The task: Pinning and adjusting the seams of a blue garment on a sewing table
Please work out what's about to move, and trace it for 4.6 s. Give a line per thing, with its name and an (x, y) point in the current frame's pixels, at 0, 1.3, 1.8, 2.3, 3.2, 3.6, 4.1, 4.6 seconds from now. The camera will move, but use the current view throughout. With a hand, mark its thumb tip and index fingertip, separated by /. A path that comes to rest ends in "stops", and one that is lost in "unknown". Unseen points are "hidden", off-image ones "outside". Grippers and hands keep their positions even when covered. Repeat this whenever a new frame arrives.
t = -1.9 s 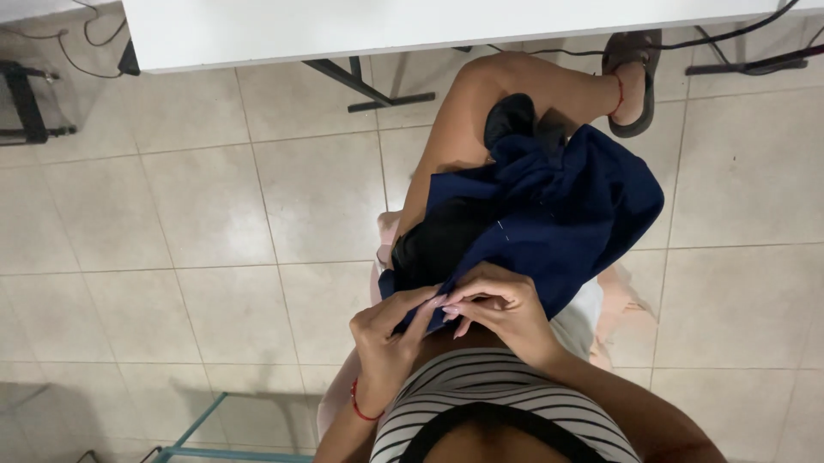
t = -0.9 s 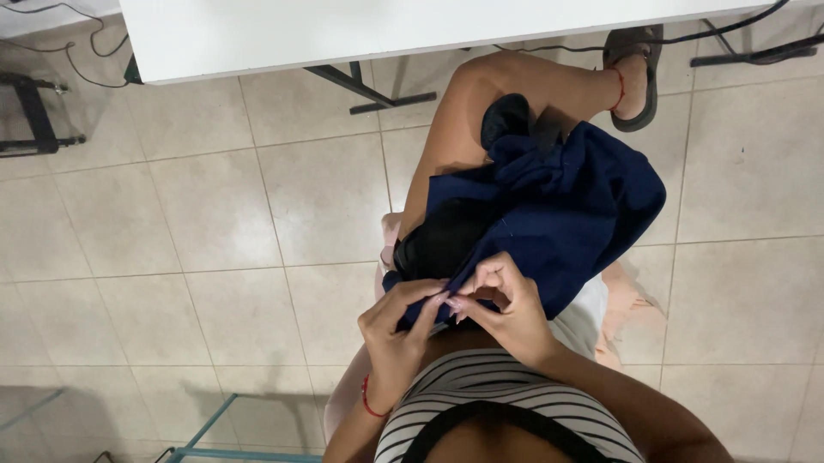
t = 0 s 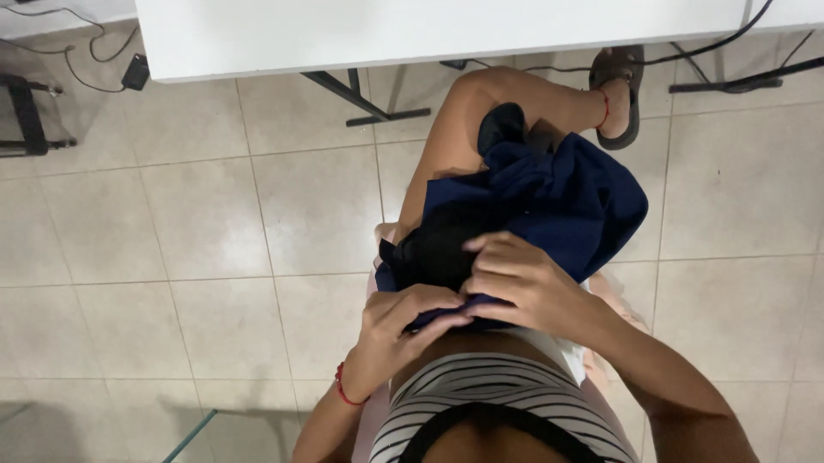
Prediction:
navy blue garment with black pockets: (518, 216) (521, 227) (522, 227) (521, 225) (520, 228) stops
left hand: (468, 322)/(460, 302) (494, 277)/(478, 261) (490, 280)/(467, 260) (485, 266)/(467, 271) (482, 274)/(476, 258) (481, 276)/(474, 271) stops
right hand: (463, 310)/(467, 297) (559, 255)/(563, 246) (561, 252)/(569, 244) (562, 261)/(571, 253) (562, 248)/(567, 247) outside outside outside

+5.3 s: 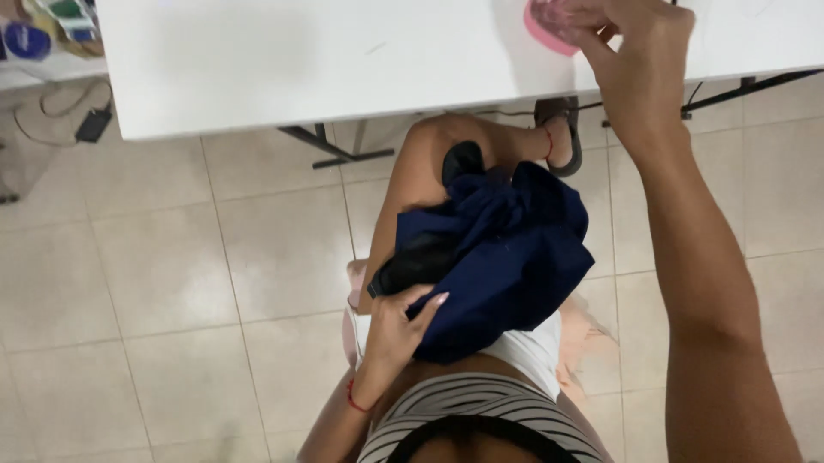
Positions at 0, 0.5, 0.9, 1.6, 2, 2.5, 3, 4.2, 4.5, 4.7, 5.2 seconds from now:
left hand: (445, 297)/(442, 293) (440, 292)/(442, 289) (436, 294)/(442, 287) (435, 296)/(432, 292) (442, 299)/(440, 297) (436, 327)/(426, 310) (431, 306)/(419, 287) (422, 298)/(399, 293) (456, 312)/(455, 305) (449, 302)/(444, 302) (444, 298)/(441, 300)
right hand: (568, 19)/(558, 9) (455, 295)/(451, 289) (451, 306)/(448, 299) (444, 311)/(447, 305) (454, 318)/(472, 305) (476, 311)/(472, 303) (495, 290)/(498, 280) (498, 285)/(498, 287) (510, 266)/(517, 263) (547, 131)/(549, 138) (564, 16)/(565, 7)

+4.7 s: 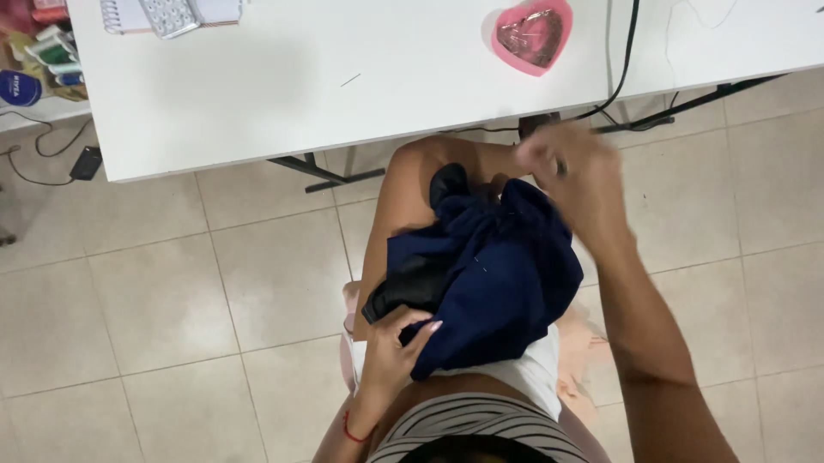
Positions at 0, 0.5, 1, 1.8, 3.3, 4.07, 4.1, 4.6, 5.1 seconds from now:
navy blue garment with black pockets: (479, 277) (477, 273) (476, 274) (477, 275) (472, 266) (478, 265) (479, 265) (478, 264) (471, 261)
metal sewing pin: hidden hidden hidden (532, 37) (428, 329) (430, 330) (430, 330) (436, 331) hidden
left hand: (438, 323)/(433, 323) (432, 320)/(430, 322) (432, 320)/(430, 324) (432, 319)/(432, 323) (426, 318)/(423, 319) (424, 316)/(423, 313) (423, 316)/(421, 312) (428, 326)/(424, 323) (413, 335)/(399, 320)
right hand: (522, 152)/(524, 159) (533, 41)/(533, 33) (520, 47)/(527, 40) (530, 43)/(534, 27) (435, 338)/(449, 318) (438, 334)/(461, 326) (437, 335)/(461, 328) (443, 329)/(473, 328) (422, 323)/(426, 313)

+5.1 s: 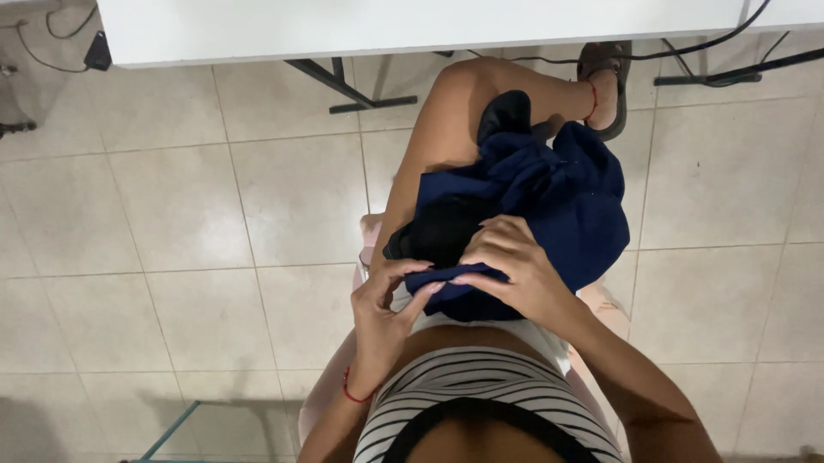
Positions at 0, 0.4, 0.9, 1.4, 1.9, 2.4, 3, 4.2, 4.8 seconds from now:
navy blue garment with black pockets: (519, 212) (521, 214) (514, 226) (511, 226) (512, 229) (515, 231) (510, 212) (531, 218) (530, 221)
metal sewing pin: hidden hidden hidden hidden hidden outside (409, 274) (433, 290) (421, 300)
left hand: (441, 284)/(428, 266) (433, 279)/(422, 273) (416, 269)/(406, 275) (415, 266)/(407, 272) (420, 268)/(411, 276) (422, 269)/(412, 279) (418, 274)/(414, 262) (427, 289)/(436, 279) (413, 282)/(419, 281)
right hand: (452, 273)/(458, 263) (454, 270)/(458, 257) outside outside outside outside (416, 268)/(405, 272) (427, 291)/(447, 292) (421, 299)/(436, 294)

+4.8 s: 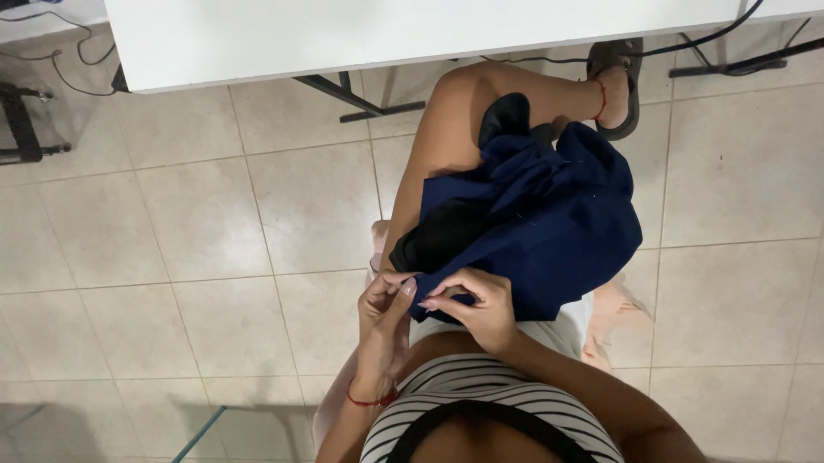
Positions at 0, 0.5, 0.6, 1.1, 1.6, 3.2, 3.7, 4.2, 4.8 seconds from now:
navy blue garment with black pockets: (528, 221) (489, 242) (448, 253) (381, 299) (492, 247) (541, 202) (463, 275) (468, 292) (483, 360)
left hand: (412, 284)/(418, 283) (269, 286)/(268, 297) (192, 300)/(198, 323) (493, 168)/(489, 242) (346, 326)/(352, 326) (480, 193)/(457, 126) (407, 346)/(427, 328) (467, 402)/(496, 346) (487, 435)/(494, 380)
right hand: (421, 300)/(436, 295) (542, 382)/(561, 359) (560, 401)/(581, 378) (576, 261)/(581, 252) (583, 264)/(584, 259) (667, 266)/(679, 210) (607, 199)/(615, 193) (539, 350)/(547, 317) outside

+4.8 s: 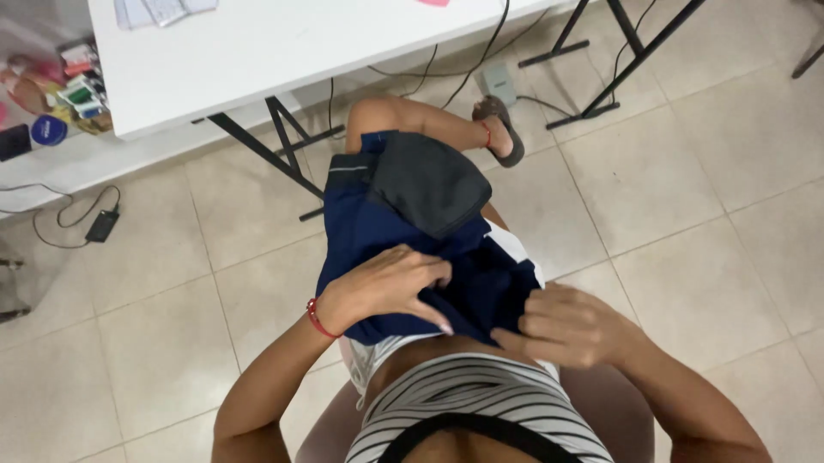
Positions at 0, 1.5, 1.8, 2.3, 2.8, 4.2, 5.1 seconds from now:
navy blue garment with black pockets: (415, 238) (400, 239) (422, 249) (408, 246) (404, 249) (391, 199) (405, 226)
left hand: (449, 331)/(444, 286) (222, 239)/(231, 232) (279, 212)/(295, 188) (344, 209)/(369, 199) (327, 219)/(333, 206) (280, 152)/(263, 161) (333, 248)/(307, 244)
right hand: (500, 336)/(500, 337) (620, 250)/(617, 250) (616, 225)/(612, 218) (400, 223)/(396, 189) (416, 229)/(409, 217) (380, 131)/(380, 139) (392, 248)/(392, 249)

